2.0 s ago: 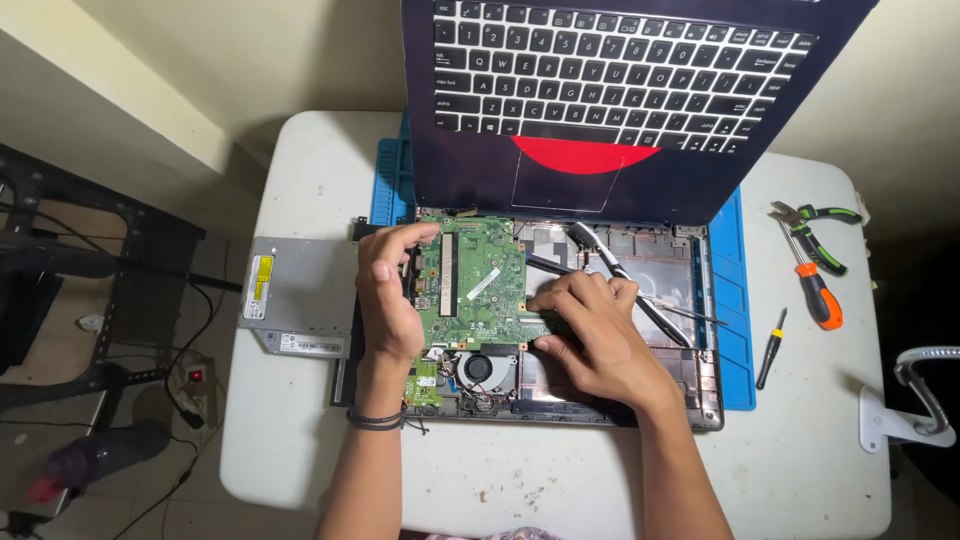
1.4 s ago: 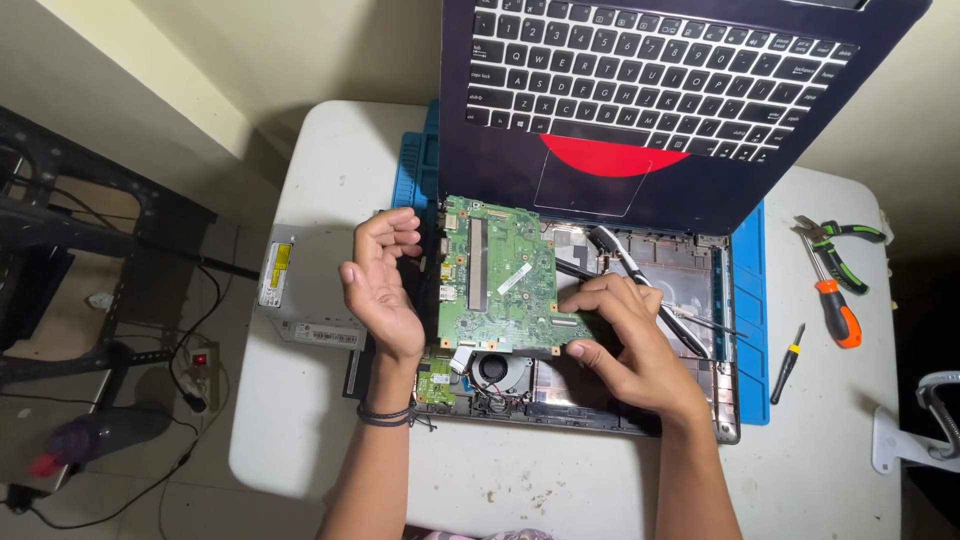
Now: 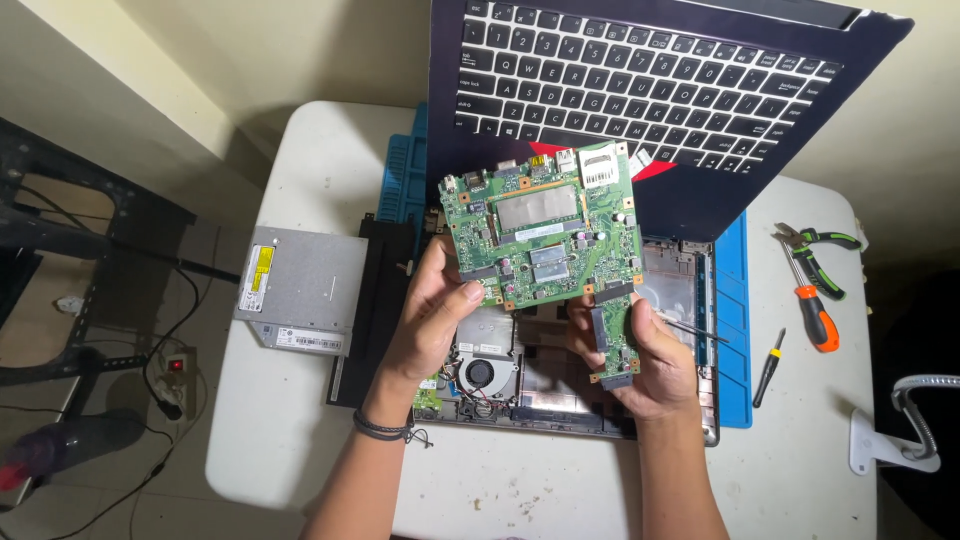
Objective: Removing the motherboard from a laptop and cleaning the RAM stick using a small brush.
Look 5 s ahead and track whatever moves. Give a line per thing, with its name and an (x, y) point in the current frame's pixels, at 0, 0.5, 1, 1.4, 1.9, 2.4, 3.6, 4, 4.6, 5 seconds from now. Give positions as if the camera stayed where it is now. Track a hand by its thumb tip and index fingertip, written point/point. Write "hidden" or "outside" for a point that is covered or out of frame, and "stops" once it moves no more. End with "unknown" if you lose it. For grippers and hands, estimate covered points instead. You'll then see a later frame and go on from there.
green laptop motherboard: (546, 231) (540, 228) (535, 245) (543, 258) (539, 257) (540, 251) (524, 265) (540, 272) (530, 267) (540, 285)
small green circuit card (RAM module): (480, 287) (473, 281) (479, 302) (486, 311) hidden hidden (668, 286) (486, 329) (531, 310) (581, 300)
left hand: (486, 287)/(494, 242) (490, 290)/(494, 212) (506, 311)/(496, 240) (504, 309)/(514, 268) (491, 315)/(461, 329) (512, 318)/(463, 326) (478, 309)/(463, 298) (489, 295)/(470, 307) (482, 297)/(459, 299) (483, 310)/(491, 299)
right hand: (639, 303)/(594, 288) (632, 303)/(579, 283) (647, 311)/(611, 297) (600, 319)/(609, 257) (588, 311)/(637, 271) (481, 335)/(533, 317) (657, 298)/(692, 282) (480, 354)/(499, 319) (529, 328)/(547, 300) (576, 317)/(596, 288)

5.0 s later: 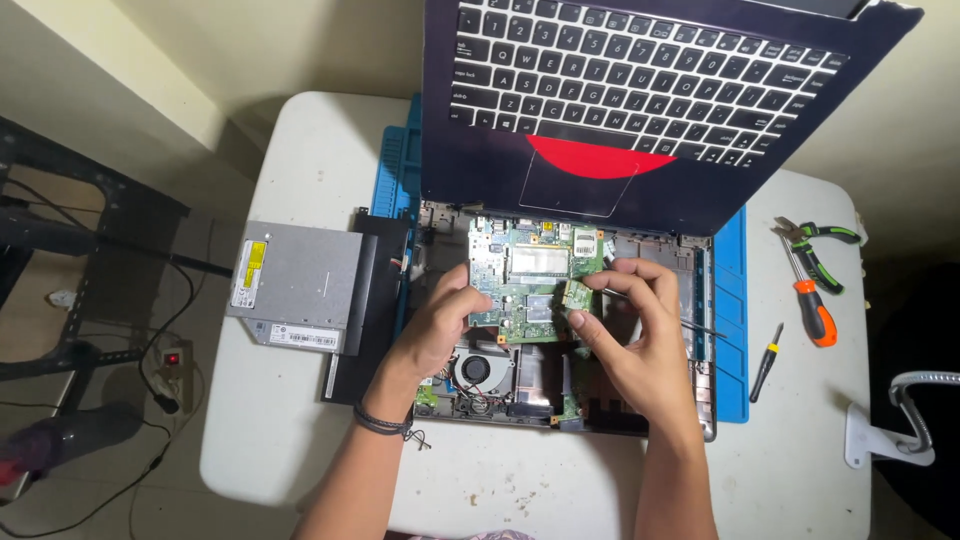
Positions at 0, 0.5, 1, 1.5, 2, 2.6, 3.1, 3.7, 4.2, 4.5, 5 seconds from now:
small green circuit card (RAM module): (578, 297) (579, 296) (571, 296) (570, 294) (565, 308) (543, 290) (542, 289) (525, 287) (531, 291) (536, 295) (533, 284)
black and white toothbrush: (635, 292) (635, 292) (635, 292) (635, 292) (635, 292) (646, 293) (639, 283) (599, 310) (612, 316) (630, 292) (622, 285)
thin metal tool: (699, 330) (699, 330) (699, 330) (699, 330) (699, 330) (626, 300) (617, 328) hidden hidden hidden hidden
left hand: (478, 306)/(487, 294) (520, 286)/(466, 243) (504, 280)/(466, 234) (544, 318)/(546, 261) (556, 328)/(573, 270) (549, 315)/(555, 257) (546, 311)/(556, 265) (519, 300)/(531, 262) (525, 294)/(548, 271) (528, 298)/(552, 276) (521, 286)/(542, 269)
right hand: (572, 315)/(592, 284) (572, 312)/(588, 283) (562, 310)/(582, 282) (561, 311)/(585, 275) (554, 324)/(573, 285) (654, 287)/(654, 268) (637, 291)/(646, 283) (598, 315)/(595, 302) (609, 316)/(606, 304) (643, 290)/(629, 284) (631, 278)/(622, 283)

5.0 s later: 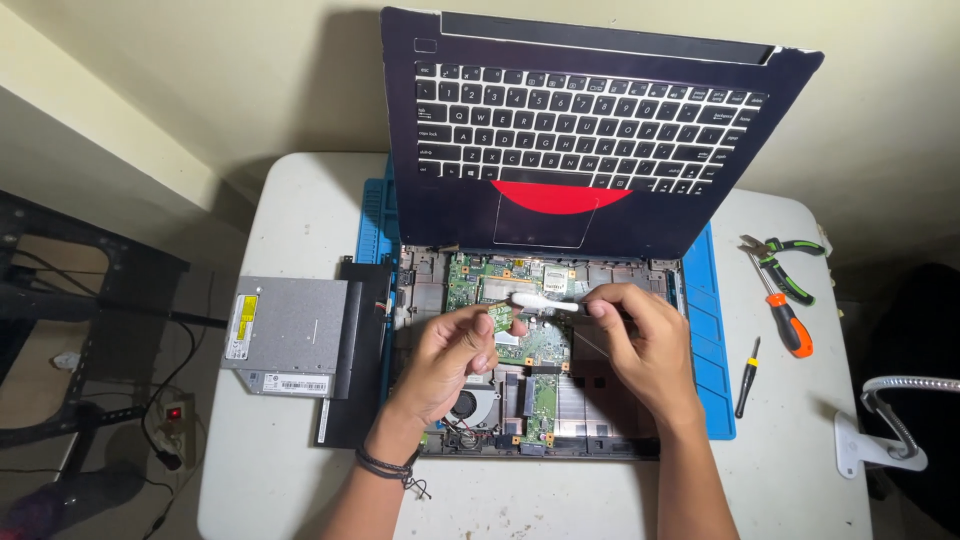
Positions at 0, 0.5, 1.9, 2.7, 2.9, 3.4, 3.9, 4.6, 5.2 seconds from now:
small green circuit card (RAM module): (502, 315) (511, 332) (509, 336) (508, 333) (503, 326) (490, 315) (503, 326) (504, 331) (506, 338)
black and white toothbrush: (588, 309) (597, 324) (585, 330) (587, 329) (593, 315) (581, 332) (578, 333) (598, 320) (592, 332)
left hand: (490, 318)/(510, 300) (505, 331)/(529, 307) (499, 335)/(527, 318) (499, 332)/(526, 312) (490, 328)/(518, 319) (480, 331)/(487, 306) (494, 341)/(491, 351) (495, 339)/(517, 325) (496, 342)/(516, 323)
right hand: (593, 302)/(587, 307) (601, 310)/(591, 313) (596, 324)/(589, 330) (598, 325)/(590, 329) (613, 315)/(608, 322) (596, 326)/(592, 335) (591, 330)/(585, 334) (614, 319)/(608, 326) (604, 328)/(599, 334)

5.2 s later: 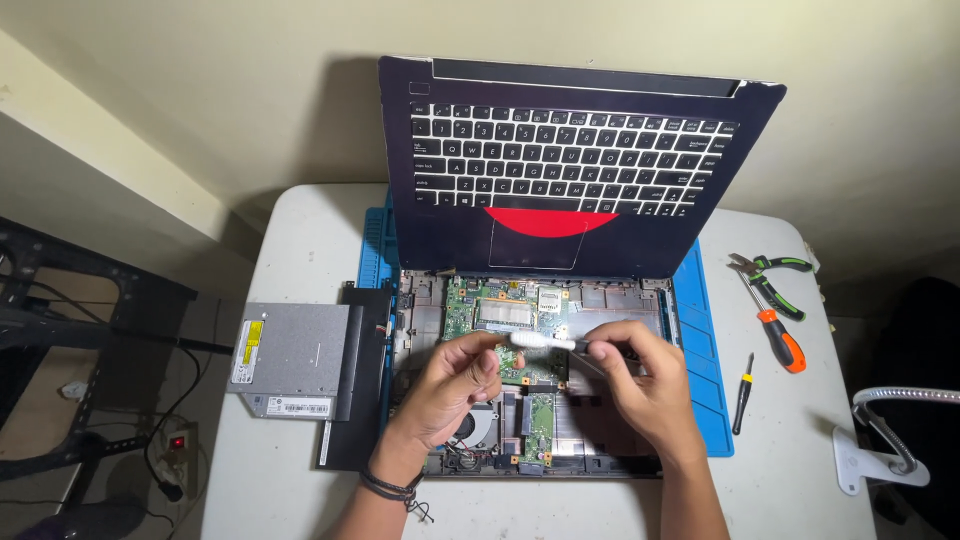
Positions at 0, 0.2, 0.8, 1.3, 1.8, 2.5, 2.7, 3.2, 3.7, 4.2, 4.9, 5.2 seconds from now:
small green circuit card (RAM module): (504, 355) (499, 350) (495, 344) (486, 331) (492, 346) (519, 361) (508, 362) (490, 354) (505, 364) (490, 354) (502, 364) (499, 366)
black and white toothbrush: (585, 348) (586, 334) (582, 339) (589, 331) (574, 349) (577, 320) (572, 322) (573, 358) (577, 353) (581, 348) (594, 345) (594, 347)
left hand: (494, 359)/(514, 341) (490, 355)/(515, 338) (483, 344)/(506, 334) (475, 334)/(498, 308) (511, 352)/(502, 324) (526, 379)/(514, 341) (525, 380)/(513, 339) (506, 365)/(490, 339) (518, 385)/(512, 343) (496, 381)/(509, 334) (495, 384)/(520, 336) (489, 379)/(509, 351)
right hand: (598, 344)/(593, 350) (603, 333)/(600, 341) (597, 336)/(592, 337) (605, 329)/(600, 332) (587, 344)/(586, 354) (539, 356)/(543, 350) (551, 356)/(541, 335) (581, 359)/(574, 358) (584, 355)/(581, 357) (590, 351)/(584, 350) (600, 347)/(595, 348) (602, 348)/(599, 350)

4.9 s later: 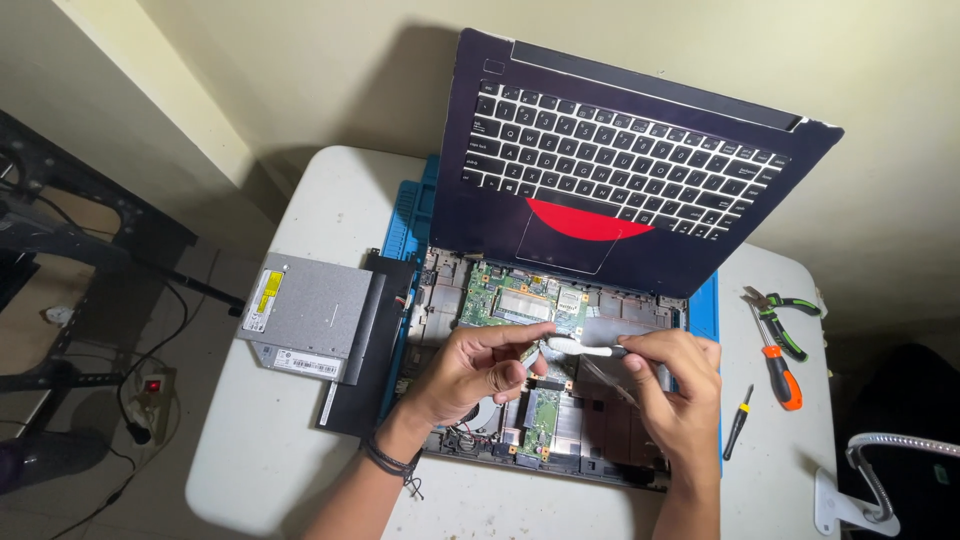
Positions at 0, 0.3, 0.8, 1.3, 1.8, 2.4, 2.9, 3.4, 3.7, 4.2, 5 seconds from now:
black and white toothbrush: (619, 353) (619, 354) (597, 361) (617, 357) (602, 362) (613, 352) (621, 346) (619, 351) (609, 361) (608, 359) (611, 341)
left hand: (523, 374)/(549, 332) (516, 368)/(536, 345) (519, 376)/(541, 357) (514, 367)/(533, 352) (530, 372)/(548, 353) (534, 369)/(546, 334) (530, 356)/(526, 317) (534, 357)/(529, 318) stops
right hand: (626, 355)/(619, 355) (628, 356)/(623, 358) (600, 363)/(594, 361) (622, 359)/(616, 360) (605, 364)/(598, 361) (621, 354)/(610, 350) (628, 349)/(624, 342) (626, 352)/(620, 346) (615, 360)/(611, 355) (615, 359)/(611, 354) (626, 346)/(618, 345)

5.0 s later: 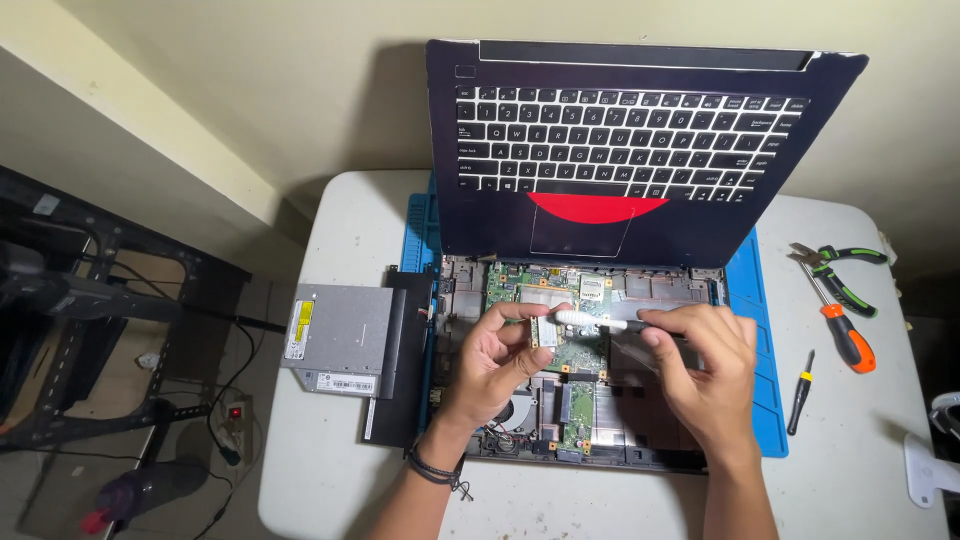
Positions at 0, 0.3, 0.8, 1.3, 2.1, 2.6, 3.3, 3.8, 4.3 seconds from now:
black and white toothbrush: (634, 326) (634, 334) (624, 343) (623, 345) (634, 327) (634, 327) (621, 348) (639, 330) (645, 322)
left hand: (550, 353)/(546, 319) (550, 353)/(542, 318) (556, 355)/(551, 317) (565, 361)/(562, 319) (561, 357)/(562, 325) (553, 357)/(557, 323) (550, 353)/(563, 321) (529, 340)/(538, 291) (537, 348)/(533, 311)
right hand: (649, 329)/(642, 328) (644, 336)/(639, 336) (637, 344)/(630, 344) (636, 345)/(630, 345) (650, 328)/(645, 332) (650, 329)/(648, 332) (626, 345)/(623, 337) (650, 333)/(647, 321) (660, 324)/(656, 315)

